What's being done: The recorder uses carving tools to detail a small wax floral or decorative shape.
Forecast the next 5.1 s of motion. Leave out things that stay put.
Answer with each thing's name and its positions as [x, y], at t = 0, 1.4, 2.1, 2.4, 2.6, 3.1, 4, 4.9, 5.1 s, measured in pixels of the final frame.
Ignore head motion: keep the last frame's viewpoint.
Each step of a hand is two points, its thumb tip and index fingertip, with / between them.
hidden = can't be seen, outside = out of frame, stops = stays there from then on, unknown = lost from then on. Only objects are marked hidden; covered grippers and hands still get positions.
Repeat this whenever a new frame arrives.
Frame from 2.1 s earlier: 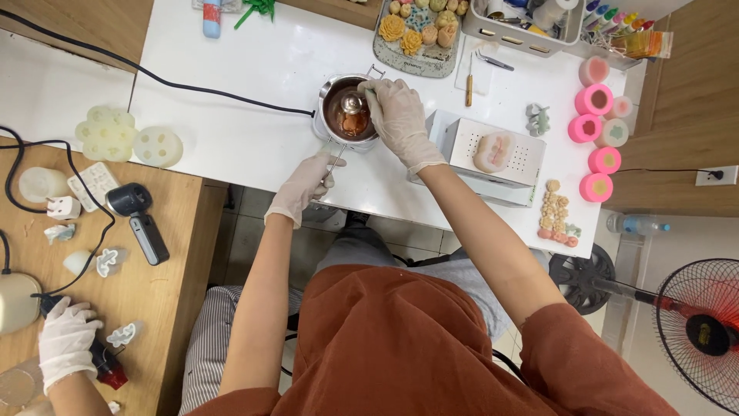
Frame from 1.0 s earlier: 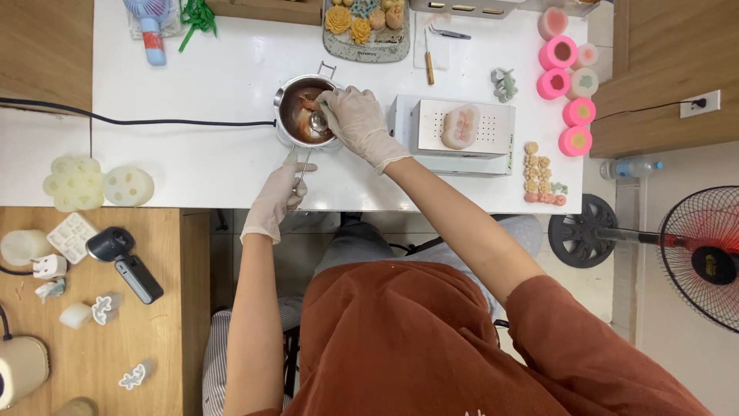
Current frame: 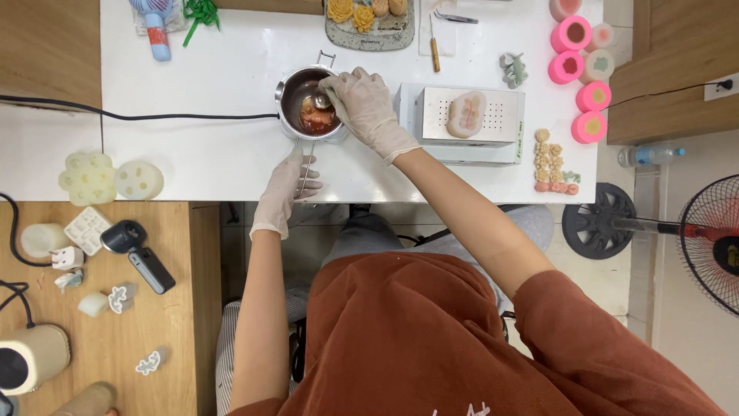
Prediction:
small metal spoon: [322, 99] [290, 79] [290, 93] [286, 84] [291, 88] [294, 82] [309, 105] [318, 111] [318, 111]
left hand: [297, 149]/[314, 161] [294, 154]/[274, 125] [296, 157]/[276, 131] [297, 156]/[276, 130] [303, 157]/[288, 137] [302, 155]/[293, 139] [304, 153]/[298, 142] [303, 152]/[280, 137] [298, 149]/[262, 136]
right hand: [328, 97]/[326, 85] [312, 96]/[299, 80] [307, 105]/[294, 91] [303, 99]/[295, 87] [305, 99]/[300, 90] [303, 79]/[301, 74] [311, 90]/[315, 88] [347, 128]/[358, 106] [364, 131]/[367, 110]

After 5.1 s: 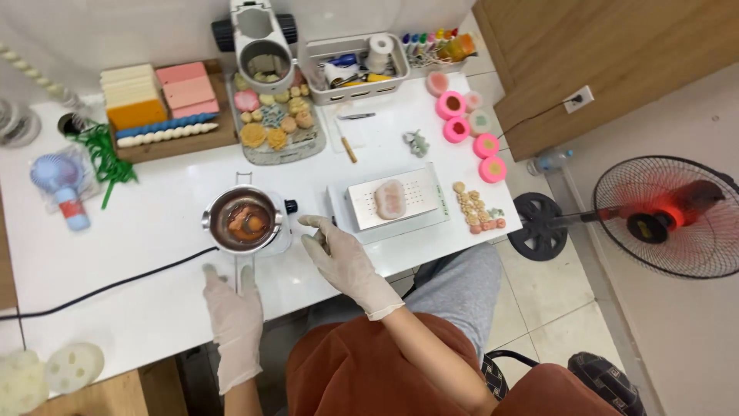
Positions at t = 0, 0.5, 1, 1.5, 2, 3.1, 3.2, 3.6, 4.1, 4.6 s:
wooden-handled awl: [346, 143] [346, 143] [346, 143] [346, 143] [346, 143] [398, 135] [456, 121] [522, 255] [506, 258] [504, 219]
left hand: [250, 271]/[213, 267] [315, 252]/[282, 234] [348, 297]/[325, 304] [354, 260]/[332, 278] [386, 240]/[363, 260] [406, 250]/[381, 241] [439, 255]/[418, 246] [470, 262]/[448, 247] [475, 261]/[453, 244] [470, 251]/[448, 232]
right hand: [308, 243]/[305, 221] [400, 208]/[395, 192] [472, 184]/[468, 171] [573, 142]/[567, 137] [491, 119]/[483, 118] [405, 130]/[391, 129] [475, 120]/[459, 114] [516, 244]/[522, 241] [501, 254]/[508, 246] [498, 214]/[510, 211]

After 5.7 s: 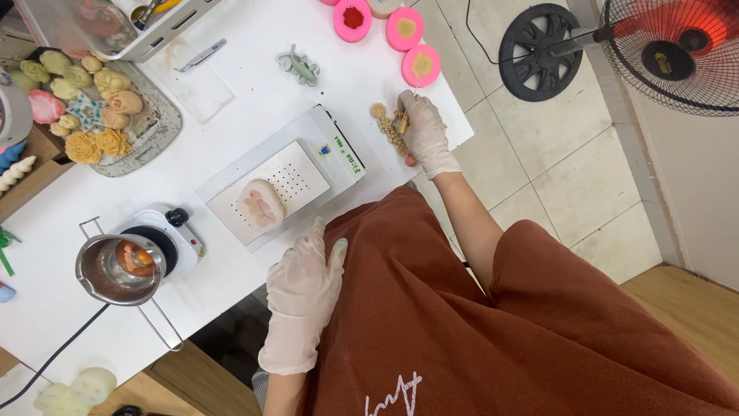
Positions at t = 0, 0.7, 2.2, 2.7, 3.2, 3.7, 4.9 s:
wooden-handled awl: [404, 118] [393, 124] [229, 265] [114, 375] [113, 366] [115, 362] [143, 384]
beige wax flower: [378, 111] [377, 109] [151, 190] [115, 212] [122, 212] [128, 211] [157, 224]
left hand: [342, 245]/[317, 219] [341, 243]/[315, 218] [143, 198]/[170, 154] [109, 223]/[136, 164] [121, 221]/[137, 161] [131, 219]/[139, 163] [141, 224]/[165, 170]
right hand: [403, 125]/[403, 108] [376, 134]/[387, 112] [318, 187]/[296, 90] [188, 309]/[196, 248] [169, 307]/[183, 248] [167, 312]/[186, 247] [211, 330]/[213, 249]

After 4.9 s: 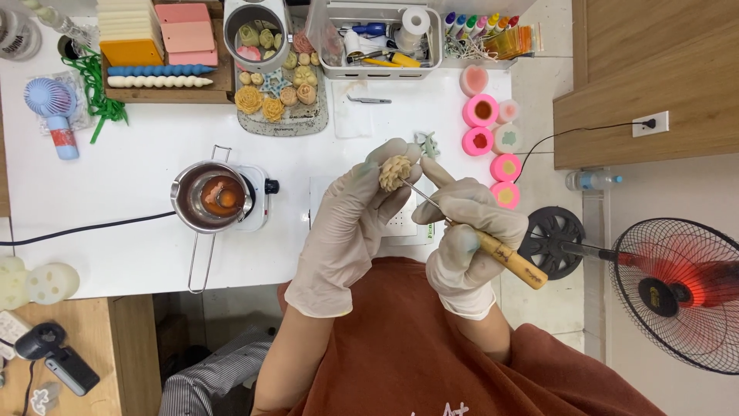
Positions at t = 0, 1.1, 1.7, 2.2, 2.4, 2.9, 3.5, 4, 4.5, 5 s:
wooden-handled awl: [483, 239] [480, 243] [475, 239] [459, 230] [446, 217] [429, 207] [429, 208] [433, 203] [438, 220] [464, 210]
beige wax flower: [395, 172] [398, 178] [400, 177] [392, 176] [385, 173] [372, 164] [371, 169] [376, 174] [381, 182] [343, 162]
left hand: [372, 166]/[396, 145] [375, 172]/[400, 154] [377, 170]/[403, 153] [369, 171]/[398, 154] [368, 171]/[391, 151] [362, 166]/[372, 142] [363, 170]/[372, 148] [364, 169]/[375, 152] [366, 172]/[388, 156] [321, 152]/[351, 140]
right hand: [462, 245]/[444, 205] [456, 248]/[439, 210] [448, 243]/[436, 207] [418, 208]/[414, 201] [406, 205]/[409, 183] [404, 208]/[424, 185] [401, 209]/[422, 188] [409, 202]/[433, 185] [414, 215]/[442, 205] [457, 205]/[480, 199]

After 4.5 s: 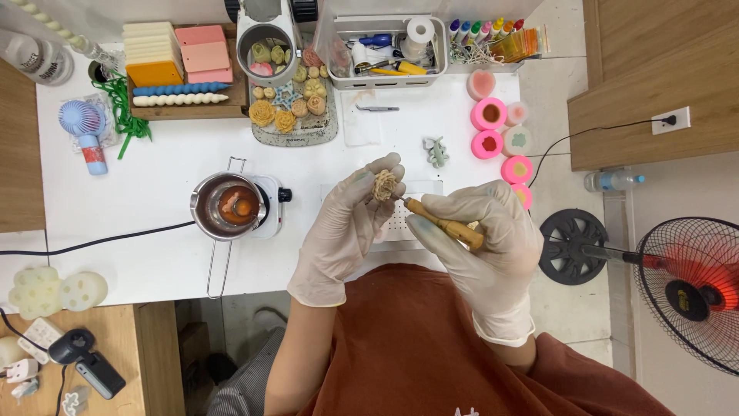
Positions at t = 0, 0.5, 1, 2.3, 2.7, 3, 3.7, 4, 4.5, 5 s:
wooden-handled awl: [435, 220] [460, 210] [503, 197] [392, 164] [405, 163] stops
beige wax flower: [385, 185] [349, 166] [367, 163] [374, 152] [389, 153] [387, 151] [390, 155] [408, 144] [387, 175] [327, 210]
small candle wick: hidden hidden hidden hidden hidden hidden [487, 43] [489, 62] [492, 123] [491, 161]
left hand: [369, 176]/[391, 160] [326, 157]/[357, 145] [343, 155]/[371, 142] [355, 138]/[369, 145] [373, 138]/[383, 145] [370, 137]/[381, 145] [368, 142]/[383, 151] [386, 136]/[403, 138] [363, 170]/[382, 164] [297, 210]/[323, 198]
right hand: [414, 216]/[441, 205] [454, 205]/[476, 199] [501, 195]/[518, 187] [391, 179]/[394, 174] [455, 58]/[457, 51] [449, 63]/[450, 57] [497, 42]/[491, 35] [496, 68]/[487, 64] [502, 131]/[489, 126] [502, 169]/[492, 165]

